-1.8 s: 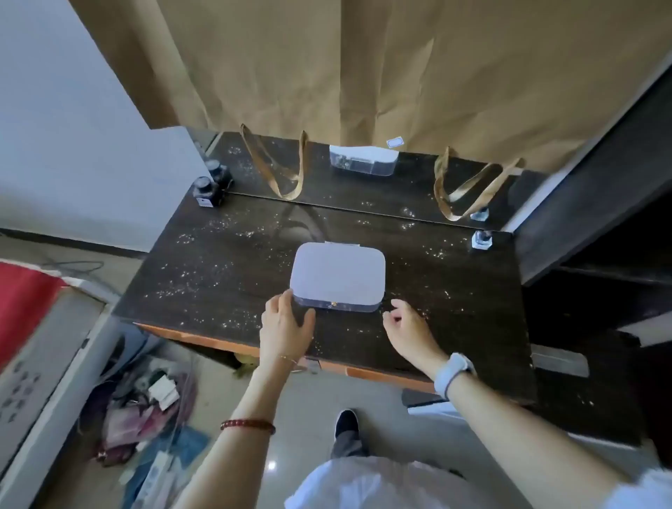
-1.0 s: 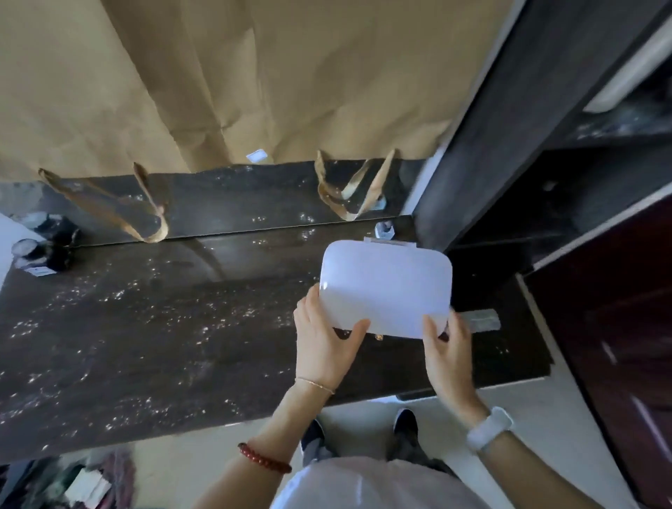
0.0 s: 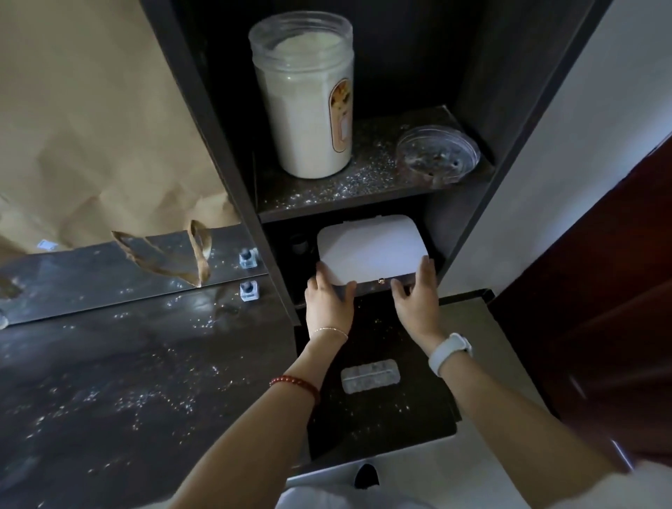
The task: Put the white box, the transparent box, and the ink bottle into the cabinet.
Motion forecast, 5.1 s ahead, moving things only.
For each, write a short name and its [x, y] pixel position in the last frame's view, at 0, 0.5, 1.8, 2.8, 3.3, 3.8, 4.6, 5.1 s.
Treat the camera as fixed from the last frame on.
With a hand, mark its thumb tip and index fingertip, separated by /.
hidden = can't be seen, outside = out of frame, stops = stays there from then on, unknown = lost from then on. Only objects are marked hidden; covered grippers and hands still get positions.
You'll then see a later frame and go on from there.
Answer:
small transparent box: [371, 376] [371, 376] [340, 352] [390, 271] [395, 247] [401, 248] stops
small clear ink bottle: [249, 291] [249, 291] [249, 291] [256, 311] [315, 313] [366, 244] [371, 239] [371, 239]
left hand: [353, 280]/[316, 260] [338, 319]/[312, 287] [263, 344]/[244, 318] [266, 316]/[256, 297] [325, 321]/[315, 294] [373, 249]/[365, 227] [258, 375]/[241, 347] outside
right hand: [393, 279]/[426, 251] [396, 313]/[421, 283] [340, 374]/[350, 336] [377, 295]/[404, 267] [382, 269]/[410, 252] [392, 315]/[402, 272] [328, 377]/[322, 356] [119, 491]/[135, 476]

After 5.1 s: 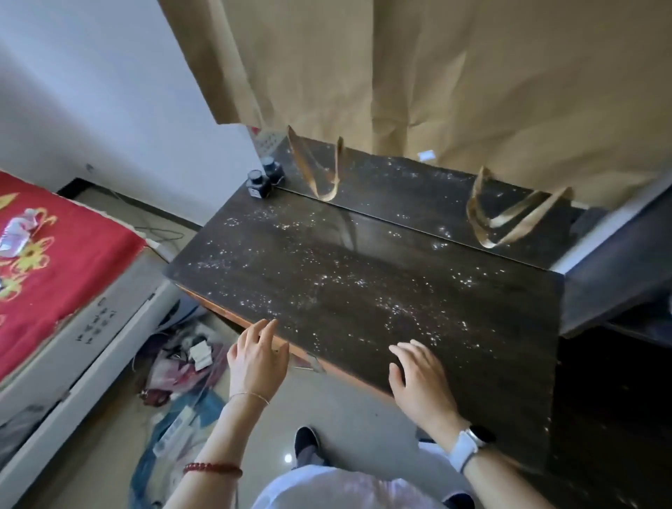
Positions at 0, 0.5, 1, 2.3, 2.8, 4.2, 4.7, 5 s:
large black ink bottle: [258, 185] [258, 185] [253, 187] [370, 351] outside outside outside hidden
left hand: [287, 344]/[276, 322] [196, 287]/[191, 272] [211, 242]/[200, 232] [300, 307]/[303, 292] [600, 364]/[599, 312] [660, 321]/[640, 264] outside outside
right hand: [392, 367]/[389, 363] [258, 281]/[260, 266] [245, 194]/[248, 173] [346, 350]/[382, 329] [661, 488]/outside outside outside unknown

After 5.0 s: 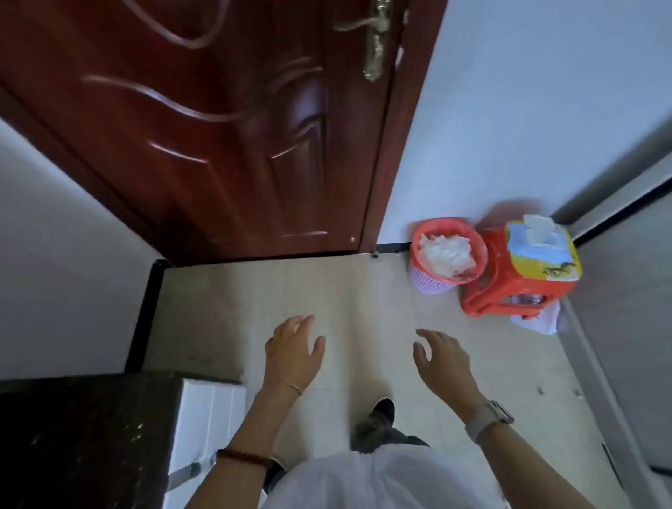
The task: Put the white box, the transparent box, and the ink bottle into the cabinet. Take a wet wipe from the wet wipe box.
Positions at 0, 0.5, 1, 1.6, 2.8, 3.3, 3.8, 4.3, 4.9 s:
left hand: [321, 333]/[310, 313] [492, 256]/[482, 244] [572, 196]/[566, 192] [561, 227]/[546, 228] [521, 237]/[516, 238] stops
right hand: [417, 343]/[417, 331] [578, 309]/[573, 314] [611, 219]/[605, 223] [564, 260]/[562, 248] [554, 239]/[546, 246] [550, 238]/[545, 246] [547, 242]/[545, 247] [547, 249]/[546, 248] [543, 243]/[543, 247]

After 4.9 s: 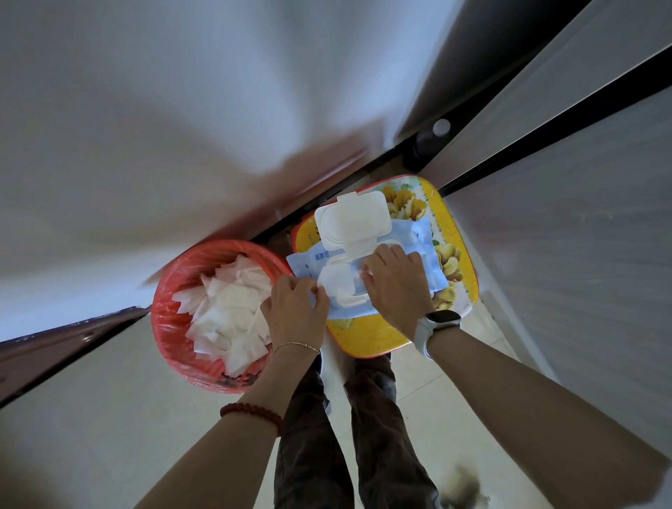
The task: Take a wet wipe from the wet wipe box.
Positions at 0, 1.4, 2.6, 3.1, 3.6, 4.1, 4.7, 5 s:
white wet wipe: hidden hidden [519, 264] outside hidden hidden hidden hidden
left hand: [317, 288]/[313, 288] [321, 284]/[319, 288] [386, 293]/[383, 275] [454, 330]/[437, 267] unknown
right hand: [371, 265]/[377, 274] [374, 273]/[375, 275] [629, 248]/[628, 261] outside unknown

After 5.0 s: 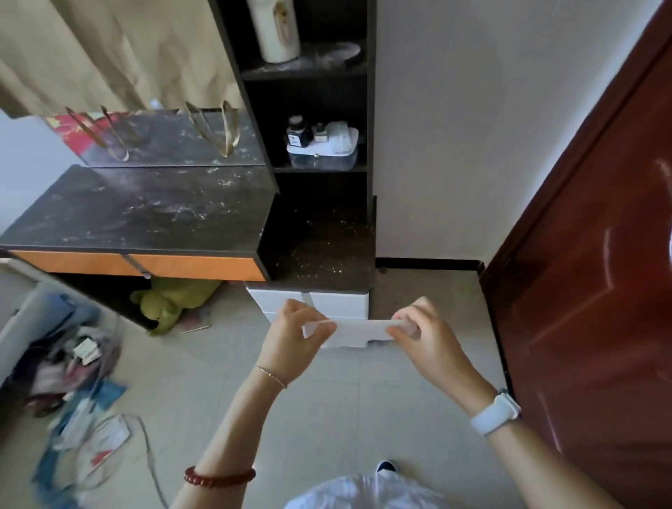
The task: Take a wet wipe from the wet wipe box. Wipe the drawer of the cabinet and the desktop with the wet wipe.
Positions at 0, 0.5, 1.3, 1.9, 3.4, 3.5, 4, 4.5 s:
white wet wipe: [357, 332] [328, 295] [245, 197] [285, 206] [332, 262] [346, 241] [353, 219] [353, 213]
left hand: [332, 317]/[329, 325] [293, 268]/[289, 285] [229, 169]/[244, 172] [267, 207]/[269, 199] [304, 253]/[297, 247] stops
right hand: [388, 325]/[393, 326] [355, 268]/[356, 280] [259, 215]/[258, 214] [308, 205]/[294, 196] [333, 265]/[334, 257] [342, 243]/[348, 232] [341, 230]/[349, 219] [341, 225]/[348, 213]

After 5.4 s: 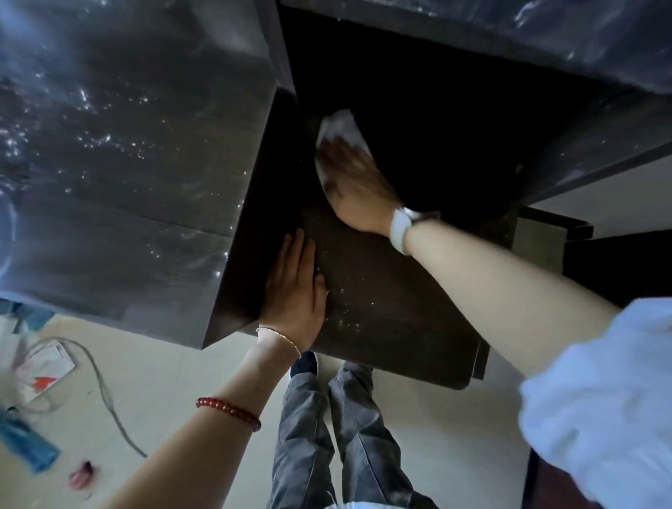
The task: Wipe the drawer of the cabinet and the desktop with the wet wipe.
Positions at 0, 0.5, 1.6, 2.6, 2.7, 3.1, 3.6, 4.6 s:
white wet wipe: [340, 142] [344, 138] [347, 171] [302, 253] [311, 237] [344, 311] [333, 318] [294, 315]
left hand: [321, 271]/[305, 238] [320, 272]/[306, 235] [304, 298]/[293, 267] [255, 371]/[253, 331] [248, 372]/[247, 331] [244, 370]/[238, 322] [250, 373]/[240, 322] [232, 374]/[228, 324]
right hand: [329, 177]/[321, 138] [344, 167]/[333, 132] [349, 212]/[326, 183] [302, 293]/[282, 253] [294, 276]/[285, 232] [329, 351]/[319, 309] [313, 358]/[311, 317] [290, 370]/[264, 317]

